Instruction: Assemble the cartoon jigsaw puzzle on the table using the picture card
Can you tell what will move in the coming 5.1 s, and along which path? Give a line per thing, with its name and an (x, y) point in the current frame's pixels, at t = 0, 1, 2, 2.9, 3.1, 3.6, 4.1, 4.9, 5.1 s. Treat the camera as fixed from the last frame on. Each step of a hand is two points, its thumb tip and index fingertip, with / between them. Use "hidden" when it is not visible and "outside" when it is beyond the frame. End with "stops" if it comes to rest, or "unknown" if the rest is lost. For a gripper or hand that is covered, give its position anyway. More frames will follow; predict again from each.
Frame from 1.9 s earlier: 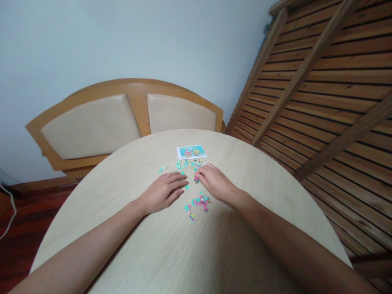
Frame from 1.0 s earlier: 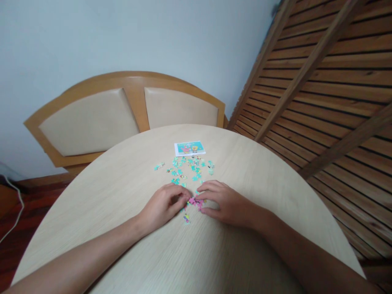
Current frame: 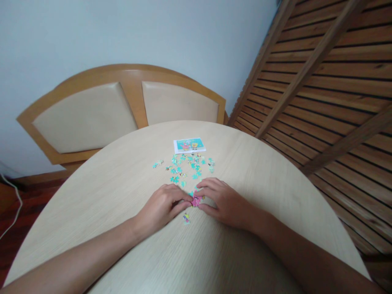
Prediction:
pink puzzle piece: (194, 202) (194, 200) (194, 204) (194, 204) (194, 204) (194, 204) (194, 208) (192, 211) (192, 211)
left hand: (193, 203)/(194, 205) (180, 205)/(184, 200) (186, 210)/(184, 205) (186, 206)/(184, 203) (187, 206)/(187, 203) (186, 205)/(186, 202) (184, 194)/(185, 197) (188, 194)/(189, 198) (188, 194)/(189, 198)
right hand: (198, 205)/(194, 198) (201, 213)/(192, 208) (201, 212)/(193, 205) (201, 212)/(193, 205) (201, 212)/(193, 206) (201, 212)/(194, 208) (200, 214)/(194, 211) (198, 217)/(192, 214) (198, 217)/(192, 214)

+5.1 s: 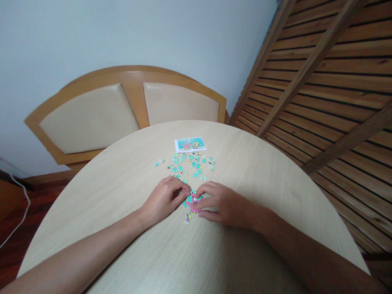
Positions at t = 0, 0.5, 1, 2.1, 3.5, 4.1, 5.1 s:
pink puzzle piece: (194, 208) (193, 208) (197, 203) stops
turquoise and pink puzzle piece: (187, 204) (187, 204) hidden hidden (190, 196) (190, 196) hidden
lime and purple puzzle piece: (188, 217) (188, 217) (190, 217) (194, 210) (196, 207) stops
joined puzzle section with pink cartoon face: (196, 200) (195, 200) (197, 196) (197, 194) stops
left hand: (189, 192)/(190, 196) (191, 193)/(191, 197) (188, 221)/(192, 212) (194, 212)/(193, 213) (188, 201)/(192, 188) (186, 196)/(190, 185) (190, 206)/(202, 200)
right hand: (199, 214)/(193, 211) (199, 214)/(193, 210) (201, 207)/(196, 203) (201, 206)/(194, 199) (201, 205)/(195, 198) (205, 186)/(201, 175) (188, 168)/(184, 165)

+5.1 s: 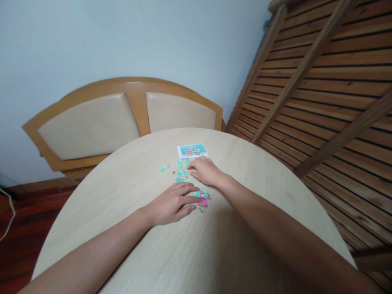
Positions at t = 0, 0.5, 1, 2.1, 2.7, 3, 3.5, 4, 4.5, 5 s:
yellow-green puzzle piece: hidden hidden (193, 168) (207, 195) (207, 205) stops
left hand: (196, 207)/(207, 202) (195, 207)/(206, 202) (195, 207)/(206, 201) (193, 206)/(203, 199) (193, 218)/(205, 216) (193, 221)/(205, 216) (194, 222)/(206, 216) (193, 222)/(205, 215) (194, 221)/(204, 217) (194, 219)/(204, 216)
right hand: (191, 173)/(187, 170) (190, 174)/(190, 171) (190, 174)/(190, 171) (208, 192)/(203, 193) (208, 204)/(201, 204) (206, 204)/(200, 204) (207, 204)/(203, 205) (210, 207)/(207, 206) (212, 209)/(208, 210) (208, 187)/(202, 179)

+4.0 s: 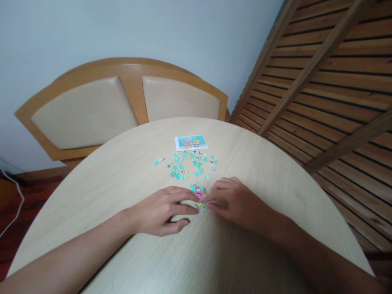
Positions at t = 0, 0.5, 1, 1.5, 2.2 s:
right hand: (208, 206)/(204, 205) (209, 208)/(204, 209) (206, 183)/(200, 174) (214, 177)/(210, 167) (216, 175)/(209, 168)

